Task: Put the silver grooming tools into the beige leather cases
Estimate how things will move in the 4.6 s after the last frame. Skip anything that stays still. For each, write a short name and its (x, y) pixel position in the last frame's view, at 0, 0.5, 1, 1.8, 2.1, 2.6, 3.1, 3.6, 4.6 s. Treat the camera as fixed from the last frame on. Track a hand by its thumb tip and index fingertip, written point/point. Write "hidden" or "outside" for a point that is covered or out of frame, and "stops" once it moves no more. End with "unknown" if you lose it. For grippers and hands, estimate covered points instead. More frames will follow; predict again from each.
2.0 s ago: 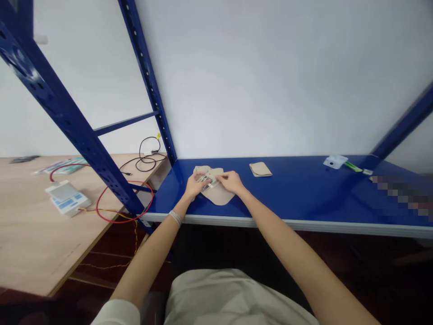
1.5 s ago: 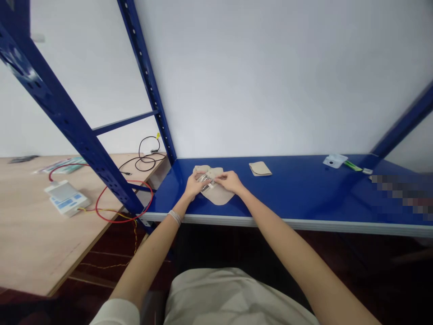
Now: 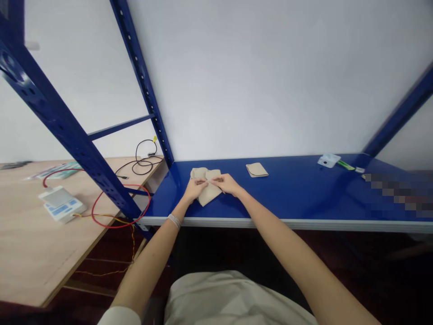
beige leather case: (209, 191) (210, 191) (210, 191) (210, 193) (210, 193) (209, 180) (213, 177) (212, 181) (232, 173)
left hand: (210, 183)/(209, 183) (211, 182)/(210, 183) (212, 182)/(212, 184) (211, 183)/(211, 185) (212, 182)/(212, 185) (207, 176)/(207, 178) (211, 178)/(209, 181) (209, 180)/(208, 183) (198, 180)/(194, 175)
right hand: (210, 182)/(210, 182) (212, 181)/(211, 183) (213, 181)/(212, 183) (212, 182)/(212, 183) (213, 181)/(212, 182) (211, 178)/(212, 175) (208, 188)/(212, 170) (214, 175)/(212, 176) (227, 176)/(230, 171)

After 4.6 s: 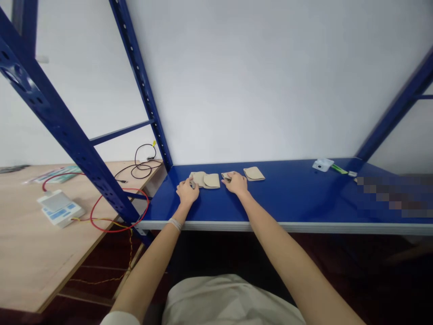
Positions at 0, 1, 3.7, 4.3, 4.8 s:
beige leather case: (197, 178) (199, 178) (201, 184) (209, 187) (215, 187)
left hand: (197, 183)/(192, 179) (201, 186)/(200, 180) (208, 189)/(197, 178) (212, 194)/(203, 178) (211, 192)/(205, 179)
right hand: (225, 180)/(228, 175) (212, 186)/(208, 179) (212, 182)/(209, 180) (211, 181)/(210, 179) (226, 170)/(227, 168)

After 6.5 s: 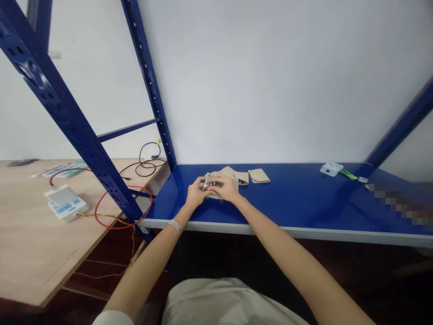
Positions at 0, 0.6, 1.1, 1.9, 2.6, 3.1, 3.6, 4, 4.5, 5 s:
beige leather case: (212, 187) (219, 186) (221, 187) (192, 180) (188, 183) (175, 185) stops
beige leather case: (216, 178) (216, 178) (216, 178) (216, 178) (215, 177) (216, 179) (216, 175) (203, 183) stops
bunch of silver nail clippers: (206, 183) (211, 178) (218, 176) (216, 194) stops
bunch of silver nail clippers: hidden hidden hidden hidden hidden (216, 180) (215, 175) (201, 183) stops
left hand: (214, 192)/(208, 180) (211, 184)/(207, 174) (212, 183)/(209, 177) (183, 181)/(179, 177) (198, 186)/(201, 180) (198, 182)/(199, 181) (200, 178)/(201, 181) (206, 181)/(206, 182) (204, 180)/(204, 182) (203, 179)/(203, 178)
right hand: (209, 187)/(207, 183) (214, 177)/(215, 176) (222, 170)/(223, 171) (214, 192)/(216, 189) (214, 183)/(216, 177) (224, 173)/(221, 176) (224, 168)/(222, 173) (210, 176)/(209, 179) (213, 170)/(209, 172) (209, 175)/(207, 172)

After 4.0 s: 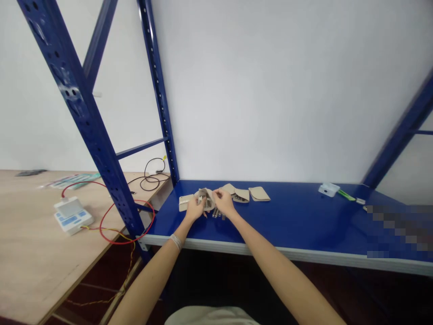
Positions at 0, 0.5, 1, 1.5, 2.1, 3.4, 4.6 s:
beige leather case: (206, 200) (206, 198) (207, 198) (209, 199) (211, 199) (212, 192) (189, 215)
bunch of silver nail clippers: (204, 200) (204, 200) (204, 199) (205, 199) (204, 200) (203, 198) (224, 212)
left hand: (208, 197)/(208, 198) (206, 196)/(206, 198) (206, 195)/(205, 195) (207, 196)/(207, 195) (209, 195)/(208, 197) (210, 203)/(208, 206) (184, 212)/(182, 212)
right hand: (213, 192)/(211, 195) (215, 187)/(211, 189) (211, 192)/(210, 189) (210, 192)/(210, 189) (213, 186)/(214, 184) (206, 199)/(198, 194) (224, 208)/(226, 209)

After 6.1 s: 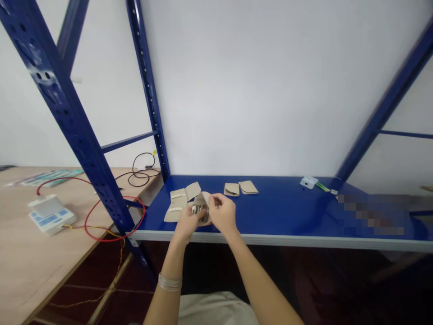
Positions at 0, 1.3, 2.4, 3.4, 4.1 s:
beige leather case: (203, 209) (220, 235) (227, 239) (221, 228) (184, 212)
bunch of silver nail clippers: (199, 210) (206, 228) (211, 234) (221, 205) (223, 210)
silver nail file: hidden (218, 227) (228, 210) stops
left hand: (211, 208)/(208, 207) (219, 233)/(217, 218) (221, 247)/(220, 224) (216, 236)/(213, 214) (180, 217)/(165, 207)
right hand: (211, 197)/(207, 200) (218, 219)/(216, 220) (209, 235)/(204, 227) (220, 201)/(222, 200) (230, 191)/(232, 186)

